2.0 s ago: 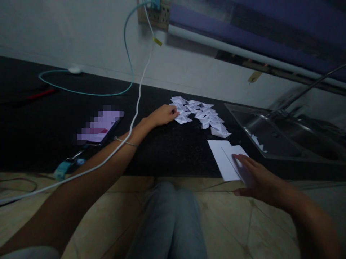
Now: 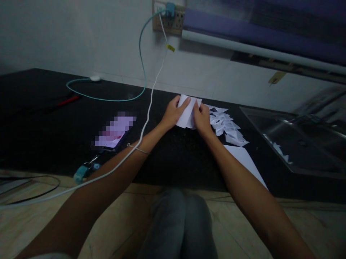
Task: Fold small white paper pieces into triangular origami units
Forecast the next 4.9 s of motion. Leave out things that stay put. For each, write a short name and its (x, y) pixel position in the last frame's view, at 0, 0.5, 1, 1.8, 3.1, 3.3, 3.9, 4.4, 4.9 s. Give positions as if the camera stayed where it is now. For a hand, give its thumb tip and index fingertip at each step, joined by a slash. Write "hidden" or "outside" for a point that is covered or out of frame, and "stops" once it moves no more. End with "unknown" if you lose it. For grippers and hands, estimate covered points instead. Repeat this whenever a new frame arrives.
small white paper sheet: (189, 112) (184, 108) (186, 105) (185, 104) (189, 104) (190, 104) (189, 105) (186, 109) (184, 110)
left hand: (192, 97)/(189, 101) (186, 94)/(183, 96) (188, 99)/(186, 100) (188, 100)/(185, 99) (186, 99)/(179, 115) (186, 99)/(182, 117) (187, 100)/(181, 115) (187, 97)/(183, 109) (181, 94)/(180, 106)
right hand: (193, 99)/(188, 108) (184, 106)/(183, 107) (188, 103)/(186, 108) (187, 103)/(186, 109) (192, 104)/(192, 111) (192, 104)/(194, 112) (192, 104)/(192, 110) (188, 106)/(189, 112) (187, 109)/(193, 118)

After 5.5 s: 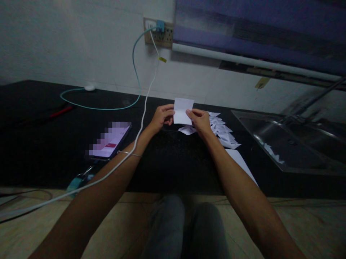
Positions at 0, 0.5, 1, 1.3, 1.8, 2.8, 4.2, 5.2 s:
small white paper sheet: (183, 112) (183, 115) (182, 115) (183, 114) (183, 114) (184, 114) (183, 121) (182, 111)
left hand: (176, 112)/(180, 111) (175, 103)/(180, 113) (180, 109)/(177, 118) (179, 110)/(177, 117) (181, 111)/(178, 116) (184, 113)/(176, 128) (183, 113)/(177, 126) (179, 114)/(182, 115)
right hand: (187, 110)/(185, 113) (187, 113)/(185, 110) (187, 107)/(183, 109) (181, 114)/(180, 113) (182, 116)/(180, 113) (182, 116)/(181, 113) (185, 113)/(183, 115) (177, 123)/(178, 113)

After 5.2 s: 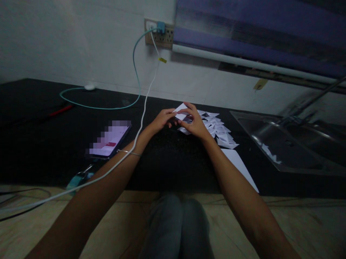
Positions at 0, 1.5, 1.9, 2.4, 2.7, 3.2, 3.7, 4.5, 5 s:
small white paper sheet: (181, 111) (184, 113) (183, 114) (184, 114) (184, 115) (184, 113) (183, 112) (175, 114) (182, 117)
left hand: (179, 114)/(182, 115) (182, 114)/(179, 125) (182, 113)/(180, 123) (181, 114)/(179, 123) (180, 112)/(178, 121) (178, 111)/(177, 119) (178, 108)/(175, 113) (172, 106)/(171, 115) (181, 115)/(180, 118)
right hand: (177, 123)/(178, 114) (185, 109)/(187, 111) (184, 109)/(187, 112) (184, 110)/(187, 112) (182, 111)/(189, 108) (180, 114)/(184, 111) (183, 112)/(185, 110) (177, 118)/(176, 110) (186, 111)/(188, 110)

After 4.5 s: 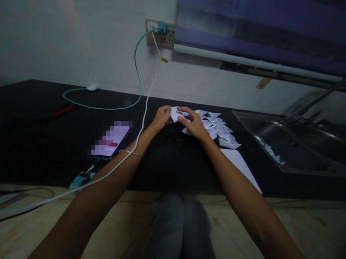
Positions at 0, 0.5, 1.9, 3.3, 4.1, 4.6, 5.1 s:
small white paper sheet: (176, 114) (184, 117) (177, 118) (180, 121) (178, 123) (179, 116) (182, 114)
left hand: (174, 106)/(173, 115) (183, 115)/(182, 118) (176, 113)/(174, 117) (179, 113)/(180, 119) (182, 109)/(177, 119) (181, 106)/(178, 120) (181, 111)/(174, 113)
right hand: (178, 119)/(177, 110) (188, 111)/(189, 111) (181, 121)/(175, 121) (179, 113)/(181, 119) (177, 116)/(178, 123) (180, 114)/(179, 118) (181, 113)/(181, 116)

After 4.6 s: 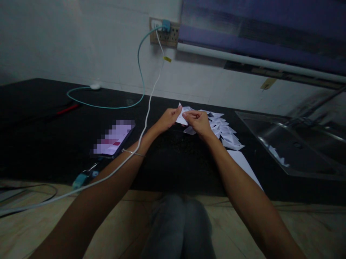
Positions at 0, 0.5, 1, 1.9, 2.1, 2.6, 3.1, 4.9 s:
left hand: (183, 106)/(180, 120) (183, 111)/(177, 113) (186, 108)/(183, 118) (181, 112)/(179, 114) (181, 115)/(178, 116) (187, 124)/(186, 124) (190, 120)/(184, 129) (180, 113)/(179, 122)
right hand: (183, 114)/(181, 118) (184, 113)/(183, 116) (179, 116)/(182, 118) (189, 111)/(189, 112) (189, 111)/(189, 109) (186, 110)/(192, 107) (188, 109)/(191, 104) (179, 117)/(181, 102)

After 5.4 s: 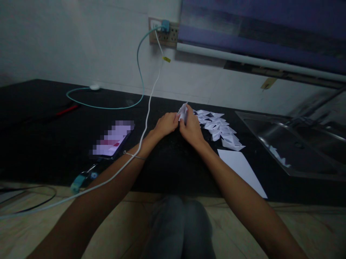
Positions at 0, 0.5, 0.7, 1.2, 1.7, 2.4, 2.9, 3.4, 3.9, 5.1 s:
right hand: (180, 117)/(183, 103) (184, 117)/(188, 104) (186, 116)/(189, 110) (188, 114)/(187, 112) (189, 110)/(192, 109) (190, 113)/(192, 109) (186, 117)/(186, 113) (189, 115)/(192, 112) (194, 112)/(195, 108) (191, 113)/(191, 110)

